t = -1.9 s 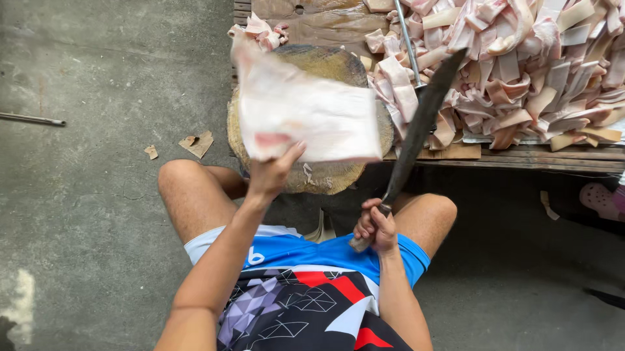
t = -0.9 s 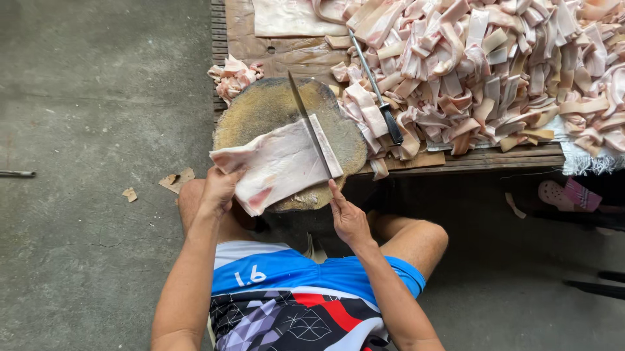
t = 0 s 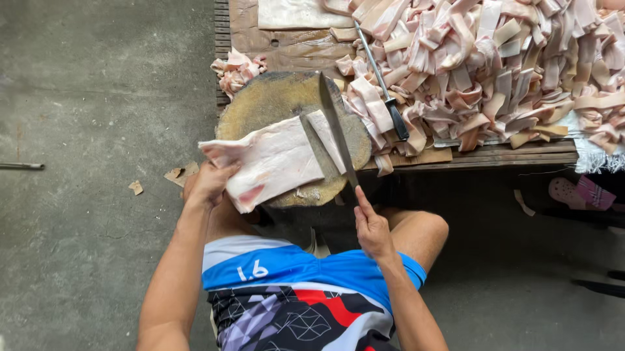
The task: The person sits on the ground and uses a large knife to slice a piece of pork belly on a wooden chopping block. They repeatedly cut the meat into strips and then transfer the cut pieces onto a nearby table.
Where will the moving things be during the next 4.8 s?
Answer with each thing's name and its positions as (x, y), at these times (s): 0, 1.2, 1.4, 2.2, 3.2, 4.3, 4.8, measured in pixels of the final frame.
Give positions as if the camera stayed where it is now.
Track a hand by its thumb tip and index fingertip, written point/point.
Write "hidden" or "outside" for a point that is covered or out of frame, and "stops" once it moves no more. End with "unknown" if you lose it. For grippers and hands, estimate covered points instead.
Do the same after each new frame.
large machete-style knife: (339, 139) (329, 135) (328, 119) (305, 152) (456, 117) (312, 104) (297, 141)
pork slab with red patch: (273, 161) (267, 161) (287, 157) (283, 168) (284, 159) (284, 160) (276, 155)
left hand: (239, 162)/(238, 152) (245, 156)/(241, 147) (266, 156)/(266, 148) (260, 158)/(257, 147) (257, 156)/(251, 143) (265, 155)/(261, 148) (263, 152)/(259, 146)
right hand: (356, 207)/(359, 183) (347, 196)/(349, 174) (343, 198)/(348, 174) (327, 214)/(326, 193) (369, 236)/(382, 211) (344, 213)/(344, 191) (324, 206)/(326, 181)

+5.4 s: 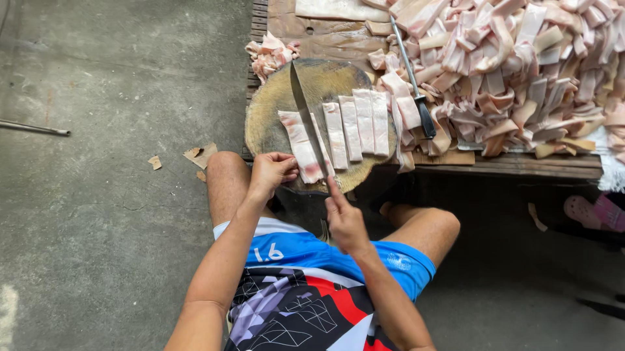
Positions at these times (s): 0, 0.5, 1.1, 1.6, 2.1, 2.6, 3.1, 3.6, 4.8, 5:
large machete-style knife: (311, 132) (311, 138) (311, 142) (423, 142) (422, 143) (437, 146) (470, 130) (424, 111) (455, 118) (401, 134)
bunch of pork strips: (357, 126) (357, 126) (357, 126) (367, 115) (364, 123) (384, 92) (480, 50) (480, 50) hidden hidden
long pork skin slab: hidden hidden hidden hidden hidden hidden outside outside (445, 37) (346, 124)
left hand: (295, 160)/(295, 161) (284, 161)/(285, 162) (304, 137)/(307, 140) (311, 157)/(366, 142) (330, 153)/(380, 154) (382, 110)/(383, 79) (444, 92)/(447, 75) (362, 29)/(346, 13) (379, 10)/(389, 2) (307, 103)/(306, 98)
right hand: (329, 203)/(333, 176) (325, 211)/(328, 189) (325, 214)/(329, 190) (399, 212)/(404, 194) (394, 213)/(404, 196) (401, 217)/(410, 199) (428, 191)/(434, 175) (409, 163)/(414, 151) (427, 184)/(436, 165) (392, 204)/(400, 181)

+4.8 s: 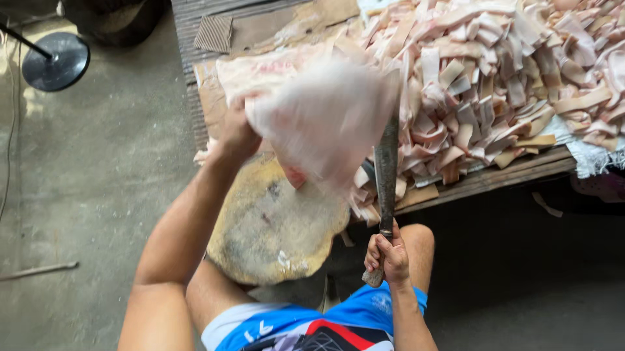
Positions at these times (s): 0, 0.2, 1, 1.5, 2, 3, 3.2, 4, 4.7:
large machete-style knife: (387, 166) (343, 192) (387, 191) (430, 194) (323, 177) (482, 183) (305, 195) (345, 152) (288, 193)
long pork skin slab: (327, 122) (283, 203) (293, 185) (306, 135) (294, 183) (282, 202) (284, 201) (272, 213) (268, 215)
left hand: (268, 108)/(274, 100) (248, 188)/(247, 183) (266, 192)/(260, 167) (269, 122)/(265, 99) (244, 220)/(241, 210) (228, 241)/(223, 224) (230, 241)/(226, 226) (220, 251)/(209, 229) (227, 246)/(221, 229)
right hand: (379, 237)/(383, 215) (353, 265)/(357, 237) (377, 261)/(377, 251) (402, 267)/(405, 245) (354, 252)/(358, 221) (409, 273)/(380, 260) (344, 256)/(339, 237) (361, 262)/(351, 263) (323, 251)/(317, 227)

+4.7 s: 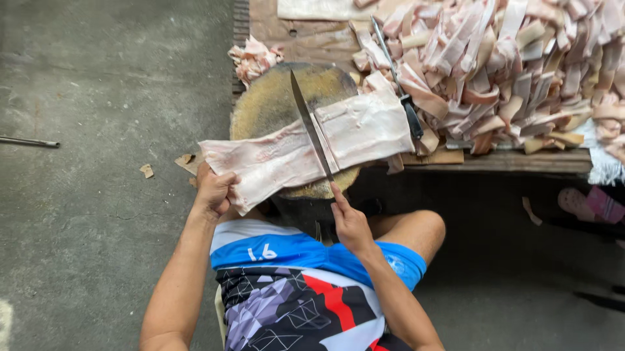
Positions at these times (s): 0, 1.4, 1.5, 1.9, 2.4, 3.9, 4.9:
large machete-style knife: (314, 137) (323, 117) (372, 107) (319, 140) (297, 132) (300, 130) (329, 147)
long pork skin slab: (293, 151) (278, 154) (281, 155) (278, 159) (274, 159) (277, 154) (285, 155)
left hand: (236, 175)/(234, 157) (255, 169)/(255, 155) (254, 169)/(254, 155) (253, 167)/(254, 156) (259, 169)/(258, 157) (265, 165)/(261, 147) (255, 164)/(256, 151)
right hand: (334, 203)/(335, 178) (348, 208)/(351, 183) (375, 224)/(378, 205) (346, 202)/(347, 181) (326, 206)/(327, 184) (328, 209)/(331, 181) (340, 205)/(348, 178)

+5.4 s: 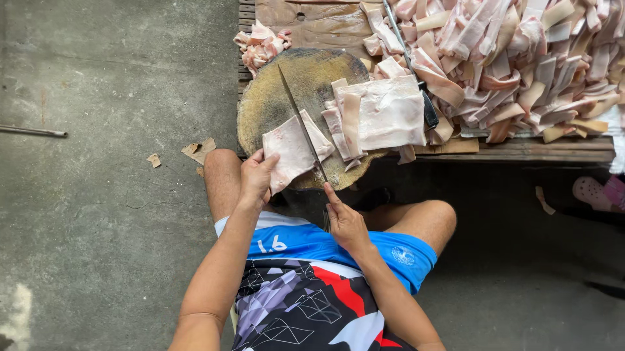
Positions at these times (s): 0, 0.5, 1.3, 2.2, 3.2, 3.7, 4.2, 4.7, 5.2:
large machete-style knife: (306, 132) (321, 124) (303, 128) (321, 125) (313, 136) (291, 123) (300, 142) (283, 137) (295, 121)
long pork skin slab: (296, 149) (298, 149) (297, 150) (288, 153) (281, 144) (278, 143) (274, 149) (272, 145) (283, 146)
left hand: (278, 156)/(278, 147) (274, 156)/(273, 145) (281, 151)/(283, 151) (274, 149)/(277, 149) (271, 154)/(272, 158) (264, 155)/(258, 154) (262, 157)/(256, 155) (267, 159)/(263, 158) (260, 164)/(261, 163)
right hand: (328, 206)/(330, 180) (343, 209)/(344, 190) (326, 202)/(329, 175) (338, 198)/(343, 173) (336, 211)/(339, 185) (327, 215)/(329, 188) (330, 207)/(329, 183) (316, 212)/(314, 189) (328, 219)/(328, 200)

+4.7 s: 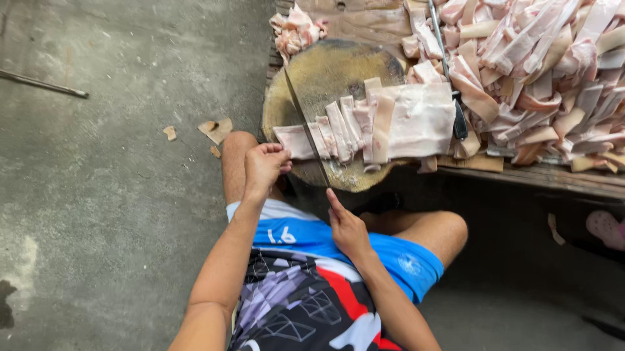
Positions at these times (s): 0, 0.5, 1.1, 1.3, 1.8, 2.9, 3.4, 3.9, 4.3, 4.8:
large machete-style knife: (309, 135) (324, 120) (439, 134) (470, 140) (471, 140) (458, 134) (465, 139) (492, 145) (471, 132) (442, 129)
squarish pork skin piece: (417, 121) (417, 121) (417, 121) (436, 120) (434, 114) (313, 74) stops
bunch of short pork strips: (350, 127) (350, 127) (359, 133) (355, 151) (355, 151) (353, 147) (368, 148) (502, 61) hidden hidden
long pork strip: hidden hidden hidden hidden hidden hidden hidden (381, 131) (379, 128) (367, 120)
left hand: (289, 155)/(285, 153) (282, 159)/(283, 158) (349, 124)/(345, 110) (391, 129)/(398, 98) (411, 106)/(409, 103) (317, 152)/(390, 170) (374, 137)/(390, 128) (482, 84)/(500, 40) (362, 123)/(362, 119) (357, 128)/(351, 112)
right hand: (333, 214)/(334, 190) (345, 223)/(349, 204) (404, 220)/(408, 189) (423, 218)/(424, 188) (428, 206)/(431, 182) (411, 206)/(419, 182) (410, 212)/(418, 189) (426, 209)/(435, 187) (415, 210)/(422, 183) (401, 204)/(406, 179)

